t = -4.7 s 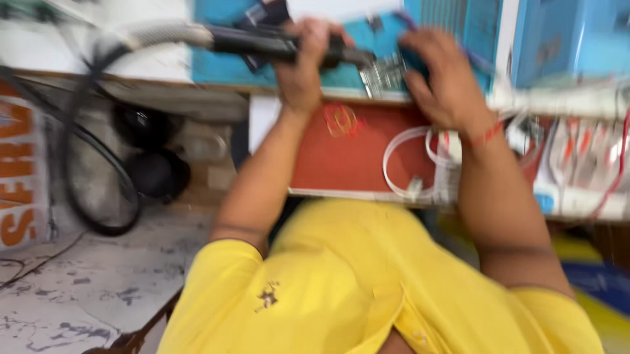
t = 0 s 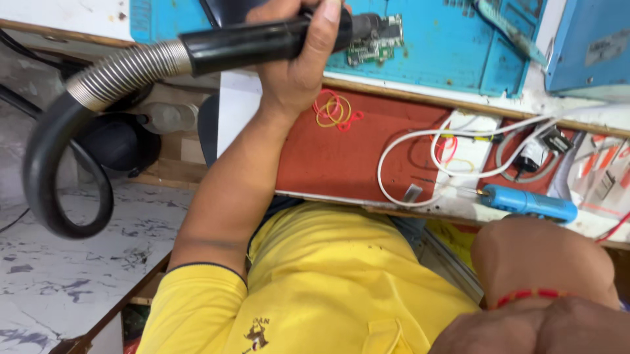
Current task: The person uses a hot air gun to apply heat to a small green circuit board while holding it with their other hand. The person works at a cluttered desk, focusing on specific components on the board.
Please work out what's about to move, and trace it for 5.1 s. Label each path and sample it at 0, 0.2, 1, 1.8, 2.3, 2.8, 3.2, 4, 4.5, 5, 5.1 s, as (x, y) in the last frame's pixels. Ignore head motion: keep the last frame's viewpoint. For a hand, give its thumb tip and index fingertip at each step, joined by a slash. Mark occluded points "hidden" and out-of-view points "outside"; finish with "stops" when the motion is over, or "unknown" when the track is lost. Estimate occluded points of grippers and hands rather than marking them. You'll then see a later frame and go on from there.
black hot air gun with hose: (271, 42) (268, 47) (270, 48) (263, 42) (261, 41) (278, 37) (277, 34) (283, 38) (279, 39) (268, 43) (266, 35)
left hand: (333, 13)/(339, 17) (329, 10)/(332, 9) (336, 12)/(342, 7) (316, 6)/(329, 7) (314, 1)/(327, 2) (347, 18)/(351, 21) (345, 13)/(351, 18) (348, 10)/(353, 6) (347, 11)/(352, 12) (325, 8)/(340, 12) (333, 5)/(345, 13)

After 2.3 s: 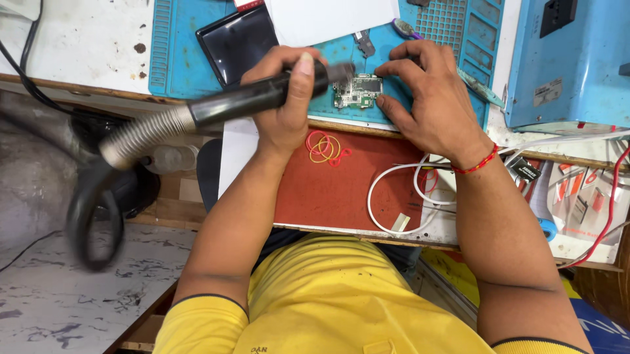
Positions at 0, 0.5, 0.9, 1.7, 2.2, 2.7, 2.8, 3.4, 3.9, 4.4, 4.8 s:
black hot air gun with hose: (260, 96) (275, 93) (274, 91) (279, 93) (276, 94) (266, 98) (264, 92) (263, 99) (263, 95) (272, 104) (276, 104)
left hand: (305, 64)/(316, 64) (333, 77)/(337, 78) (330, 73)/(337, 76) (333, 71)/(337, 67) (332, 72)/(337, 72) (314, 70)/(326, 72) (320, 67)/(331, 72) (301, 62)/(314, 59) (315, 70)/(328, 69) (326, 81)/(331, 77) (333, 89)/(337, 78)

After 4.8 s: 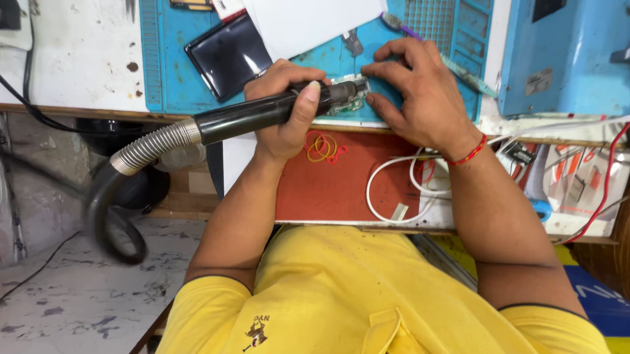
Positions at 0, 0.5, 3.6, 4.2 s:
black hot air gun with hose: (264, 113) (257, 119) (251, 111) (250, 116)
left hand: (318, 95)/(322, 81) (303, 86)/(310, 75) (304, 75)/(309, 72) (301, 91)/(311, 82)
right hand: (373, 99)/(368, 72) (373, 99)/(368, 71) outside (372, 104)/(371, 75)

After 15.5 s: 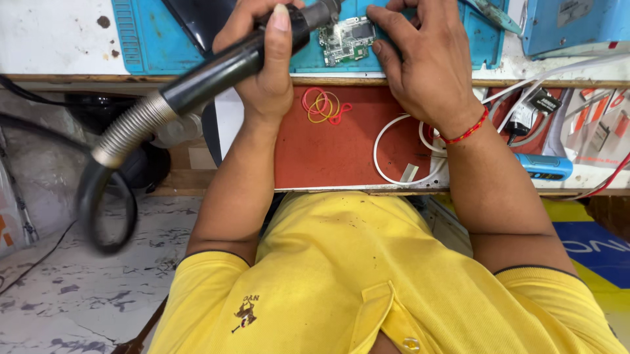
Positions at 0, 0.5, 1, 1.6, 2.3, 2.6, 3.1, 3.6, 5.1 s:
black hot air gun with hose: (234, 65) (252, 57) (258, 60) (267, 57) (262, 60) (261, 53) (272, 60) (260, 60) (263, 61)
left hand: (290, 20)/(299, 10) (306, 26)/(312, 16) (313, 22)/(317, 14) (322, 21)/(322, 13) (317, 20)/(316, 12) (319, 18)/(315, 7) (329, 21)/(323, 9) (316, 15)/(312, 9) (322, 20)/(321, 12)
right hand: (385, 46)/(379, 19) (387, 44)/(378, 16) (385, 34)/outside (389, 39)/(383, 6) stops

